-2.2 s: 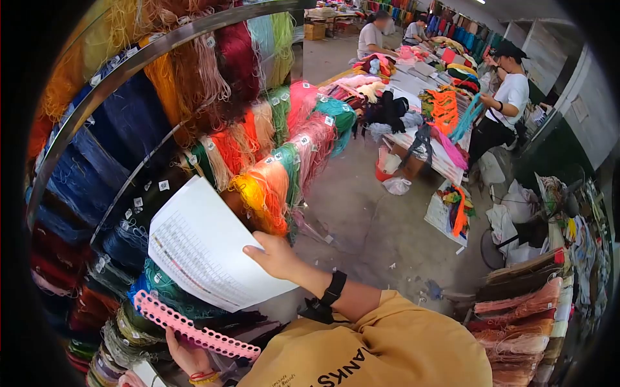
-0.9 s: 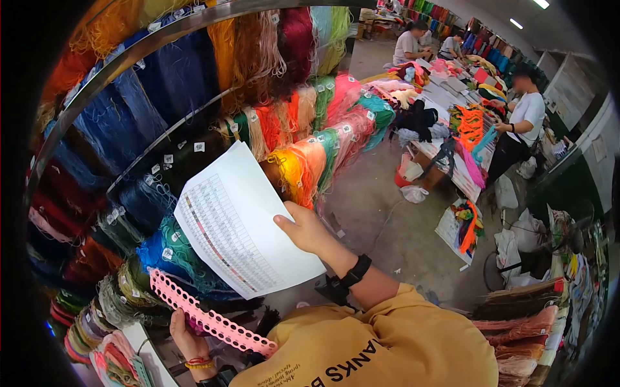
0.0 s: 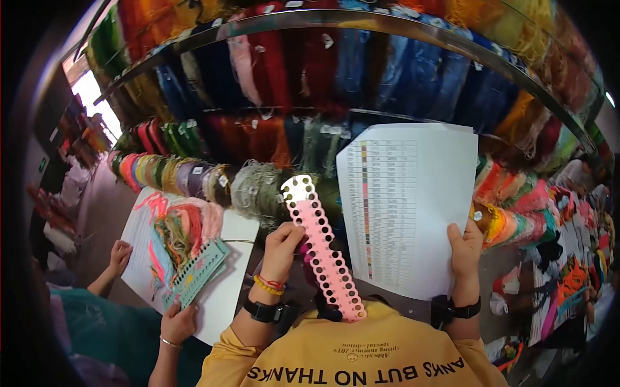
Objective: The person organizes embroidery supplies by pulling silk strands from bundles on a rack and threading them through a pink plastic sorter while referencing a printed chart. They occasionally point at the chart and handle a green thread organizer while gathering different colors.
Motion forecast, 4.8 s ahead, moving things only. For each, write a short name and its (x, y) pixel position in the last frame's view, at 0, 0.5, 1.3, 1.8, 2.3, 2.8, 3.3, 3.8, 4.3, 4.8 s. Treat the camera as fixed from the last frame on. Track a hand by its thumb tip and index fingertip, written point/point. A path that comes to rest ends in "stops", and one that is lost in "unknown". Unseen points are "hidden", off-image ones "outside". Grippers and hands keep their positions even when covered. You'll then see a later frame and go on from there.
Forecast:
pink plastic thread sorter: (322, 248) (314, 240) (303, 240) (297, 235) (286, 234) (203, 296) (135, 355) (126, 378) (102, 352) (76, 251)
printed color chart sheets: (407, 208) (387, 198) (370, 203) (369, 200) (356, 194) (278, 209) (186, 265) (161, 280) (163, 264) (165, 252)
left hand: (301, 229)/(305, 236) (291, 221)/(296, 223) (281, 221)/(282, 216) (273, 211)/(279, 214) (259, 211)/(265, 213) (166, 286)/(172, 282) (107, 345)/(106, 340) (105, 369)/(103, 364) (87, 341)/(87, 340) (64, 232)/(66, 230)
right hand: (451, 225)/(447, 214) (432, 206)/(426, 196) (416, 207)/(410, 199) (414, 206)/(408, 199) (401, 197)/(395, 190) (314, 190)/(307, 183) (202, 246)/(200, 241) (170, 263)/(171, 260) (172, 256)/(177, 253) (175, 252)/(181, 253)

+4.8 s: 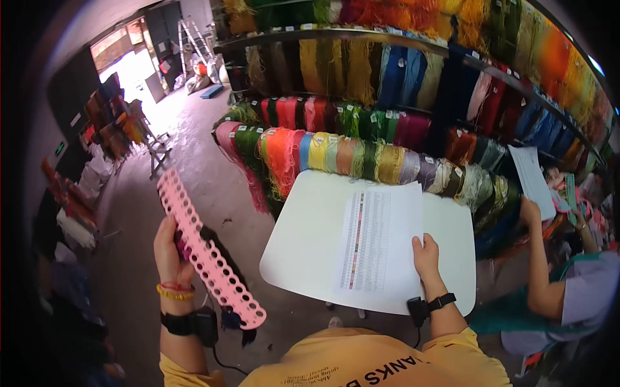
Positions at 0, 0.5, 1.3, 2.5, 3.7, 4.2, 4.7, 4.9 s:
pink plastic thread sorter: (207, 253) (326, 225) (316, 211) (504, 68) (316, 237) stops
printed color chart sheets: (381, 244) (386, 259) (362, 256) (430, 336) (373, 259) (371, 247) stops
left hand: (172, 215)/(179, 213) (319, 188)/(320, 193) (312, 176)/(311, 178) (444, 3)/(452, 11) (296, 247)/(305, 230) (272, 264)/(282, 247) (271, 266)/(283, 254) (269, 260)/(281, 252)
right hand: (416, 239)/(416, 240) (410, 257)/(416, 258) (329, 260)/(344, 251) outside/(430, 386) (384, 307)/(396, 302) (316, 268)/(325, 261) (300, 258)/(313, 252) (300, 257)/(312, 250)

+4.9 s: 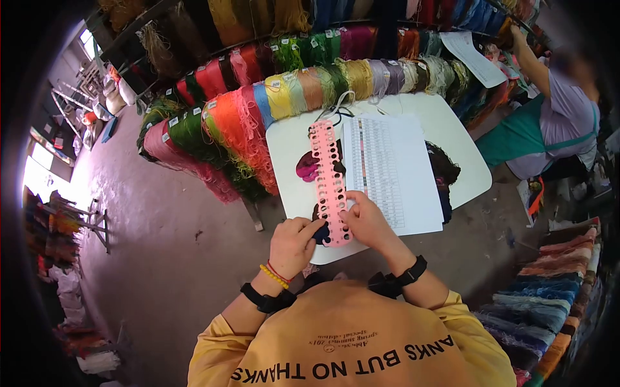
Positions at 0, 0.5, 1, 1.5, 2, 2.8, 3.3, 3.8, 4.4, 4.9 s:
left hand: (312, 241)/(322, 223) (346, 245)/(349, 217) (348, 246)/(350, 217) (300, 223)/(304, 199) (170, 176)/(176, 163) (134, 209)/(135, 202) (137, 209)/(137, 202) (139, 214)/(139, 207) (140, 185)/(142, 176) (223, 166)/(233, 160)
right hand: (341, 215)/(344, 200) (369, 172)/(372, 161) (360, 169)/(372, 150) (362, 176)/(371, 151) (152, 98)/(155, 90) (137, 38)/(146, 33) (137, 39)/(139, 42) (135, 42)/(140, 41) (102, 115)/(103, 114) (571, 204)/(568, 199)

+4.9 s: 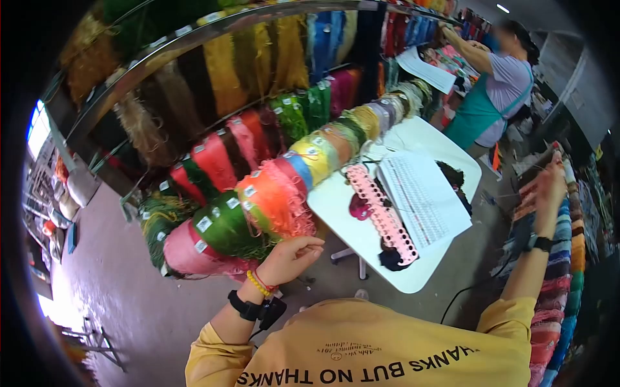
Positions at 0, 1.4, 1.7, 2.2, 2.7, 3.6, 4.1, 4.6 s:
dark green silk strand: hidden (420, 178) (419, 178) (416, 181) (405, 178) (278, 220) (343, 193) hidden
left hand: (318, 254)/(321, 244) (355, 181)/(358, 181) (355, 180)/(356, 182) (350, 181)/(353, 183) (339, 179)/(342, 181) (190, 254)/(191, 256) (349, 211)/(345, 205) (358, 190)/(356, 197)
right hand: (553, 166)/(550, 164) (367, 181)/(367, 176) (365, 179)/(365, 175) (364, 180)/(363, 177) (363, 182)/(364, 182) (372, 211)/(375, 181) (433, 201)/(431, 192) (428, 213)/(421, 201)

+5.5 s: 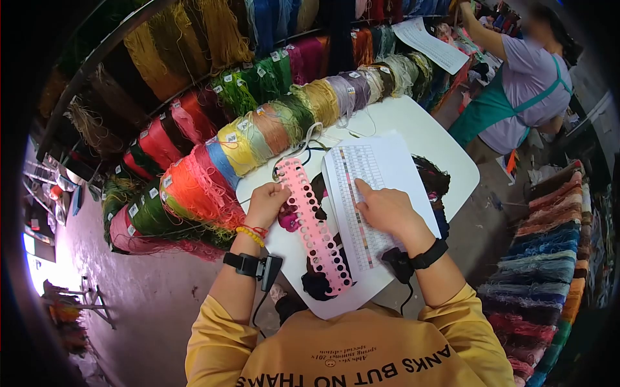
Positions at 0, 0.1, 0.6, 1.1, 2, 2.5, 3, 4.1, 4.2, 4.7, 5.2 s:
coral red silk strand: hidden hidden hidden hidden hidden hidden hidden (105, 132) (179, 119) (291, 164) (380, 203)
left hand: (289, 191)/(286, 195) (290, 191)/(287, 195) (290, 191)/(286, 195) (272, 198)/(273, 193) (97, 217)/(98, 205) (128, 175)/(130, 156) (127, 177)/(128, 159) (119, 179)/(121, 159) (114, 187)/(118, 165) (260, 204)/(269, 194) (301, 201)/(307, 197)
right hand: (363, 206)/(365, 182) (363, 206)/(365, 182) (363, 207)/(365, 183) (328, 233)/(332, 213) (137, 154)/(143, 153) (141, 145)/(148, 142) (141, 141)/(149, 137) (78, 117)/(94, 116) (163, 56)/(187, 65) (464, 166)/(460, 159) (306, 198)/(308, 196)

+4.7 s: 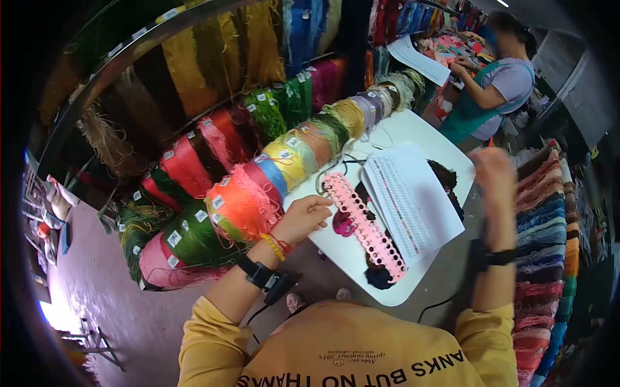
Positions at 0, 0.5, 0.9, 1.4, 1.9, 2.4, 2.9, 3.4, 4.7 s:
coral red silk strand: (383, 171) (428, 196) (430, 199) (433, 198) (416, 198) (414, 194) (415, 192) (409, 193) (324, 215)
left hand: (329, 212)/(331, 203) (366, 205)/(368, 201) (365, 207)/(364, 201) (362, 210)/(362, 212) (343, 210)/(343, 216) (335, 208)/(337, 211) (335, 198)/(338, 197) (329, 196)/(333, 196) (337, 242)/(334, 236)
right hand: (487, 161)/(483, 157) (373, 200)/(372, 199) (370, 204)/(370, 202) (376, 206)/(376, 201) (425, 167)/(421, 140) (349, 201)/(349, 200) (348, 191)/(349, 189) (348, 196)/(350, 194) (370, 224)/(370, 207)

